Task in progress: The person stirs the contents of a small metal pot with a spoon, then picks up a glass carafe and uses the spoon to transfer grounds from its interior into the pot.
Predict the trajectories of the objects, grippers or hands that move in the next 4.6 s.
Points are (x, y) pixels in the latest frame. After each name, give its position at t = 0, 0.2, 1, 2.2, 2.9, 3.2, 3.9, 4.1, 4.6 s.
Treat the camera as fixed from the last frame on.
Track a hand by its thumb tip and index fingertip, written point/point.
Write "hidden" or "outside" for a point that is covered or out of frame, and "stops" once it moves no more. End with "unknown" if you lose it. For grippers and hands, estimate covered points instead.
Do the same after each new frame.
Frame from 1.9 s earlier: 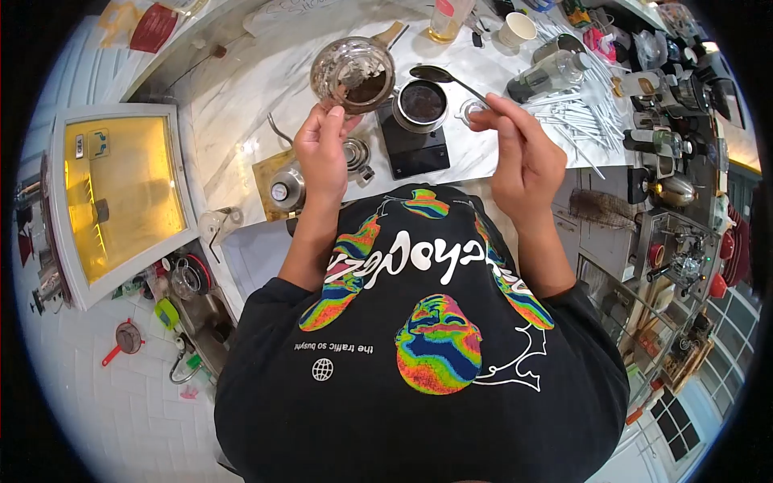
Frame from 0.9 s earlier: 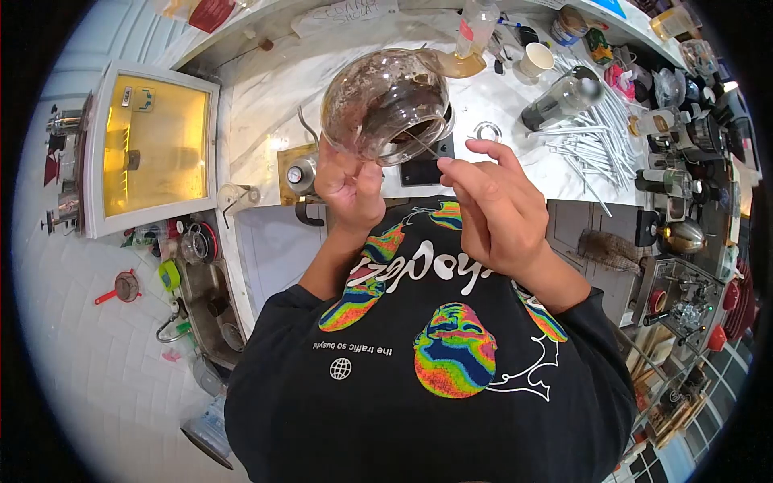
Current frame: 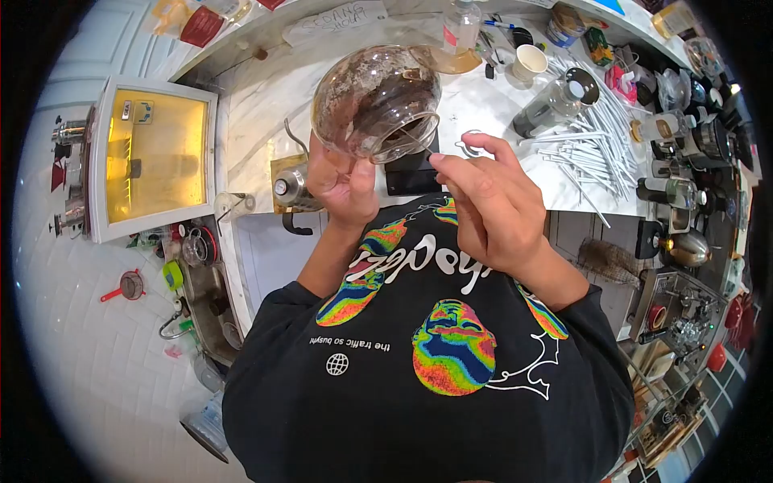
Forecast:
glass carafe with coffee grounds: (377, 103) (369, 95) (359, 94) (367, 94) (349, 104) (361, 122) (363, 131) (364, 130) (372, 121)
metal spoon: (414, 140) (406, 128) (391, 118) (421, 99) (425, 108) (396, 136) (391, 154) stops
left hand: (365, 141)/(349, 107) (361, 137)/(343, 102) (351, 141)/(356, 145) (367, 129)/(365, 151) (351, 141)/(351, 160) (350, 164)/(358, 163) (361, 175)/(362, 172) (362, 172)/(365, 172) (363, 162)/(356, 176)
right hand: (448, 182)/(437, 152) (444, 169)/(428, 137) (433, 151)/(411, 126) (473, 96)/(453, 96) (460, 131)/(447, 117) (442, 165)/(430, 149) (431, 172)/(415, 164) (431, 181)/(410, 163) (423, 168)/(411, 148)

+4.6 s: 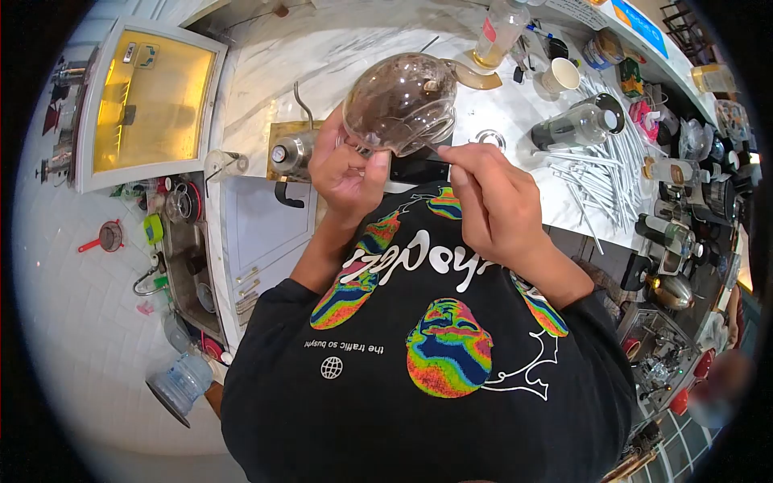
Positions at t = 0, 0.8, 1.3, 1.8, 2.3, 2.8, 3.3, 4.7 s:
glass carafe with coffee grounds: (400, 104) (396, 86) (370, 83) (376, 88) (375, 95) (370, 89) (369, 85) (365, 83)
metal spoon: (424, 142) (446, 102) (461, 102) (441, 114) (399, 128) (399, 122) (403, 118) (467, 99)
left hand: (382, 147)/(370, 161) (386, 125)/(375, 145) (354, 117)/(359, 137) (359, 126)/(362, 141) (356, 145)/(350, 109) (352, 138)/(333, 94) (347, 134)/(354, 121) (349, 115)/(358, 134)
right hand: (451, 170)/(445, 146) (496, 99)/(472, 99) (487, 117)/(477, 105) (478, 150)/(473, 129) (436, 171)/(417, 141) (436, 158)/(419, 137) (440, 154)/(421, 133) (504, 110)/(489, 102)

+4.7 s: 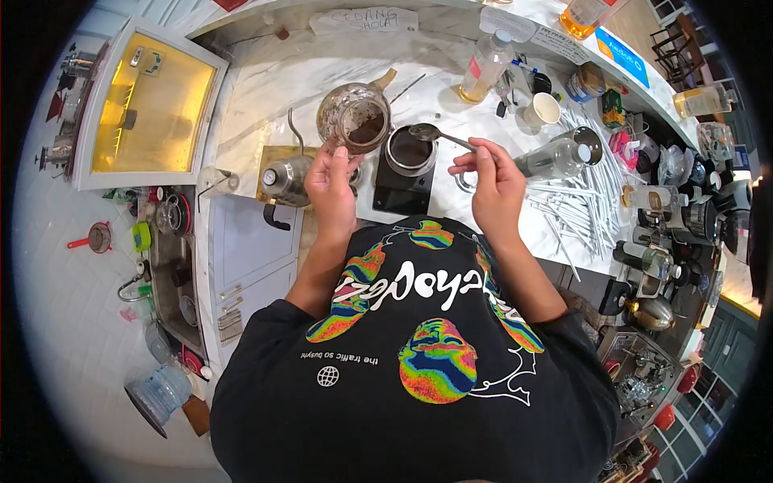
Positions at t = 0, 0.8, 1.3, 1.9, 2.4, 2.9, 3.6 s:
glass carafe with coffee grounds: (354, 117) (357, 146) (342, 142) (335, 124) (352, 124) (343, 128) (327, 77)
metal spoon: (447, 136) (372, 185) (352, 185) (341, 150) (387, 150) (422, 150) (367, 161)
left hand: (338, 146)/(345, 165) (330, 188)/(336, 196) (317, 187)/(321, 193) (314, 157)/(303, 175) (323, 145)/(335, 147) (314, 144)/(329, 139) (308, 85)/(305, 103)
right hand: (480, 147)/(467, 139) (412, 217)/(394, 202) (392, 223)/(367, 201) (381, 145)/(364, 145) (425, 167)/(414, 157) (438, 182)/(440, 164) (372, 163)/(400, 127)

